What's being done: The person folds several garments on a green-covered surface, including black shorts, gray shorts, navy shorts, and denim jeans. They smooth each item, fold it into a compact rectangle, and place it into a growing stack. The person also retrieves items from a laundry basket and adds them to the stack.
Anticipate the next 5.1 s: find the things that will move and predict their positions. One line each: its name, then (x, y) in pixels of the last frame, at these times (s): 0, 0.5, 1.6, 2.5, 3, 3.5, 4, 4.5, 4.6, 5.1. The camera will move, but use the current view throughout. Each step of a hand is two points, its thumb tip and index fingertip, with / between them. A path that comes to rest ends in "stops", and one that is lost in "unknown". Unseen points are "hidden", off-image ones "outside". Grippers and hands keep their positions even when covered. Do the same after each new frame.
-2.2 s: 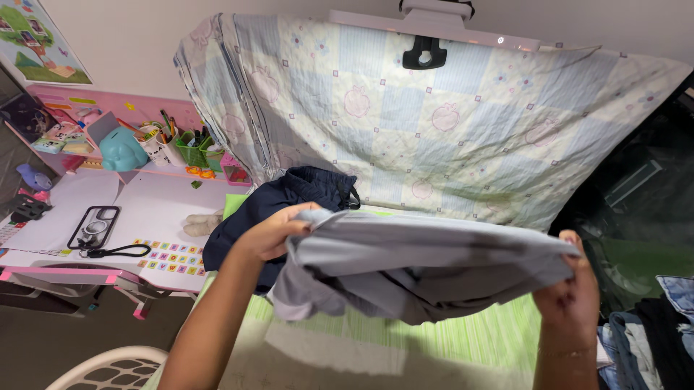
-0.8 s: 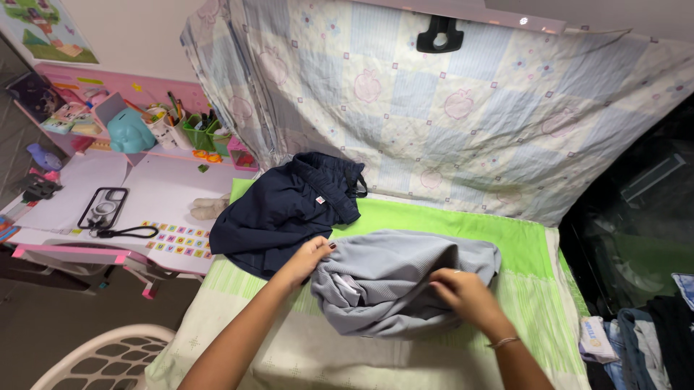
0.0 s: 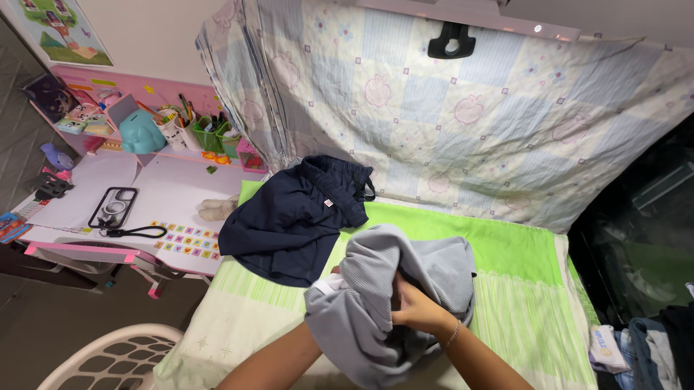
gray shorts: (388, 298) (414, 274) (397, 286) (413, 307) (431, 310) (412, 301) (382, 277) (394, 283) (401, 290) (383, 276)
left hand: (358, 266)/(383, 259) (277, 238)/(296, 214) (326, 284)/(333, 274) (323, 304)/(350, 280) (354, 286)/(367, 269) (265, 245)/(284, 222) (309, 249)/(315, 243) (369, 321)/(368, 310) (370, 332)/(375, 316) (269, 253)/(263, 239)
right hand: (378, 314)/(377, 265) (559, 247)/(545, 245) (485, 279)/(481, 274) (397, 330)/(398, 324) (394, 313)/(385, 282) (575, 279)/(577, 248) (430, 289)/(427, 256) (357, 273)/(349, 280) (351, 287)/(350, 295) (511, 209)/(513, 199)

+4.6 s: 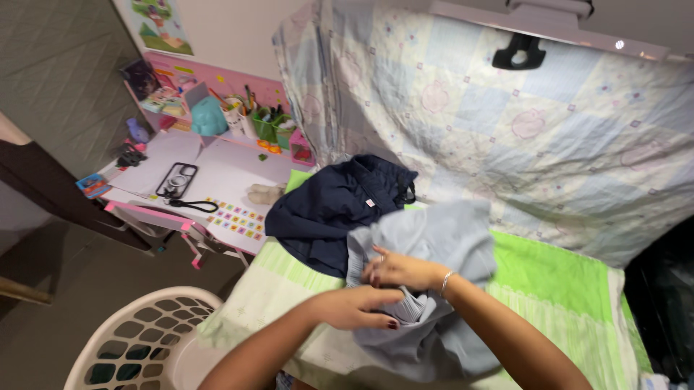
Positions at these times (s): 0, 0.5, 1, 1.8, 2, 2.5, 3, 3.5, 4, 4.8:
gray shorts: (428, 290) (413, 271) (451, 309) (486, 295) (440, 322) (414, 320) (417, 323) (412, 333) (494, 292) (469, 325)
left hand: (393, 325)/(399, 311) (307, 232)/(302, 219) (306, 265)/(320, 260) (243, 171)/(258, 155) (338, 203)/(344, 198) (363, 234)/(352, 236) (389, 232)/(393, 232) (416, 259)/(426, 234) (422, 294)/(431, 277) (438, 375)/(446, 343)
right hand: (378, 280)/(377, 288) (561, 224)/(565, 213) (630, 278)/(600, 269) unknown

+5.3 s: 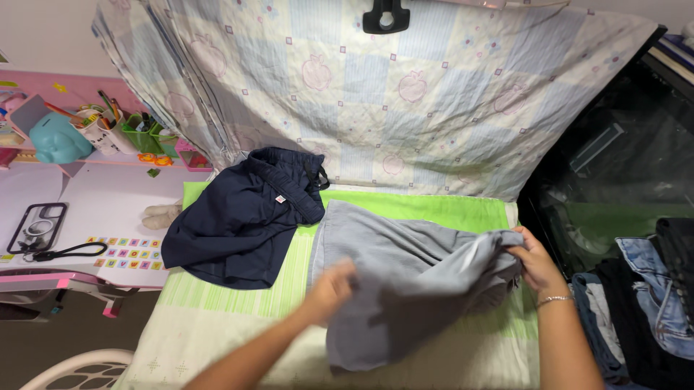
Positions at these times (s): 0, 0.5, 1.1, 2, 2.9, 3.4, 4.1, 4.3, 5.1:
gray shorts: (410, 276) (403, 273) (403, 292) (402, 284) (437, 297) (429, 293) (404, 295) (401, 292) (424, 307)
left hand: (348, 284)/(356, 277) (339, 254)/(317, 239) (323, 281)/(312, 253) (337, 243)/(332, 227) (406, 320)/(426, 277) (405, 296)/(422, 259) (407, 255)/(399, 220) (402, 263)/(394, 226) (420, 267)/(420, 250)
right hand: (507, 246)/(505, 232) (482, 264)/(486, 261) (481, 290)/(508, 258) (316, 338)/(304, 301) (500, 304)/(515, 290) (468, 273)/(473, 253) (366, 317)/(375, 273) (380, 308)/(379, 280) (465, 345)/(464, 314)

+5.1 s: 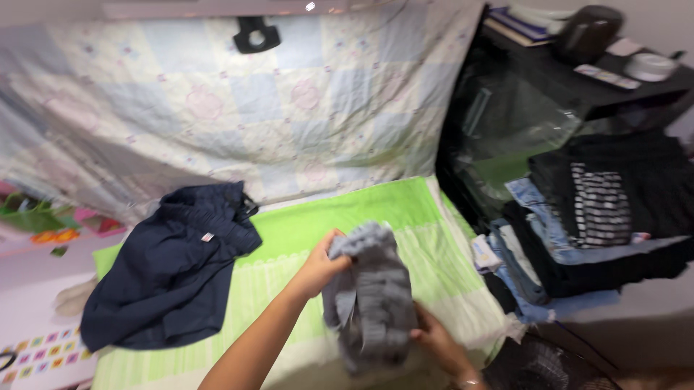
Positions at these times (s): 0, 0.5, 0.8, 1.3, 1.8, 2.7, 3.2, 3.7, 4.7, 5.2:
gray shorts: (371, 298) (509, 331) outside (643, 177) (617, 172) hidden hidden hidden hidden hidden
navy shorts: (171, 269) (171, 269) (171, 269) (171, 269) (171, 269) (168, 271) (163, 306) (191, 319) (212, 326) (228, 304)
left hand: (353, 262)/(351, 246) (461, 359)/(464, 275) (569, 240)/(562, 163) (607, 176)/(600, 144) (446, 178)/(432, 146) (179, 309)/(167, 293) (226, 318)/(224, 304) (194, 327)/(175, 295) (162, 284)/(178, 275) (248, 303)/(208, 274)
right hand: (416, 319)/(412, 291) (550, 325)/(563, 289) outside (626, 177)/(651, 146) (634, 143)/(684, 99) (244, 265)/(241, 252) (241, 313)/(229, 289) (285, 283)/(267, 285) (290, 264)/(281, 269) (302, 227)/(281, 230)

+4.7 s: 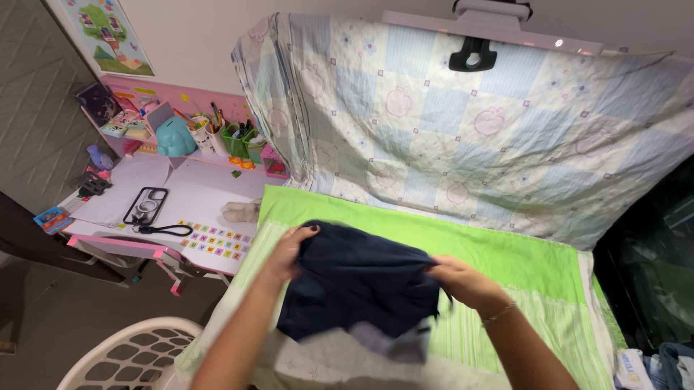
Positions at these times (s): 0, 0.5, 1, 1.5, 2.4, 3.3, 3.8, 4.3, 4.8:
navy shorts: (360, 287) (385, 278) (386, 287) (396, 294) (417, 267) (407, 275) (416, 279) (414, 286) (416, 290)
left hand: (320, 230)/(331, 229) (373, 281)/(354, 240) (355, 260)/(365, 252) (363, 268)/(372, 236) (311, 228)/(296, 208) (301, 232)/(304, 223) (392, 249)/(397, 236) (406, 251)/(411, 259) (370, 226)/(368, 230)
right hand: (424, 268)/(412, 267) (456, 240)/(433, 233) (447, 255)/(456, 242) (410, 325)/(403, 323) (525, 247)/(548, 235) (466, 233)/(467, 221) (402, 307)/(405, 306) (412, 286)/(419, 274) (429, 257)/(426, 260)

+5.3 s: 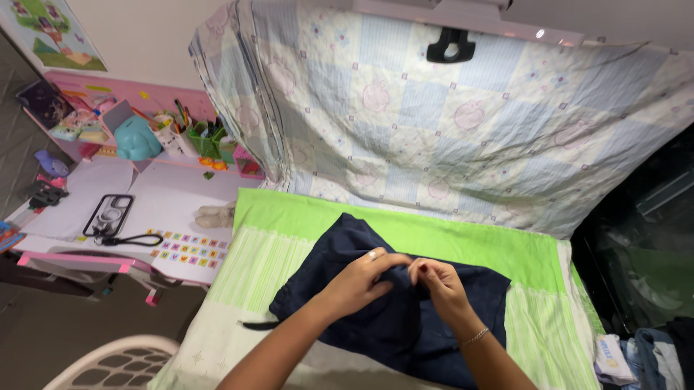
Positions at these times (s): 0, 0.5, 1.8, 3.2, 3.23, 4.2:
navy shorts: (393, 303) (397, 297) (428, 305) (397, 290) (396, 290) (399, 317)
left hand: (392, 289)/(402, 263) (331, 283)/(332, 275) (365, 321)/(359, 303) (310, 218)/(305, 208) (310, 215)/(305, 201) (400, 262)/(372, 209)
right hand: (421, 266)/(412, 277) (391, 315)/(394, 268) (425, 286)/(415, 268) (475, 232)/(485, 217) (473, 229)/(484, 210) (391, 226)/(400, 211)

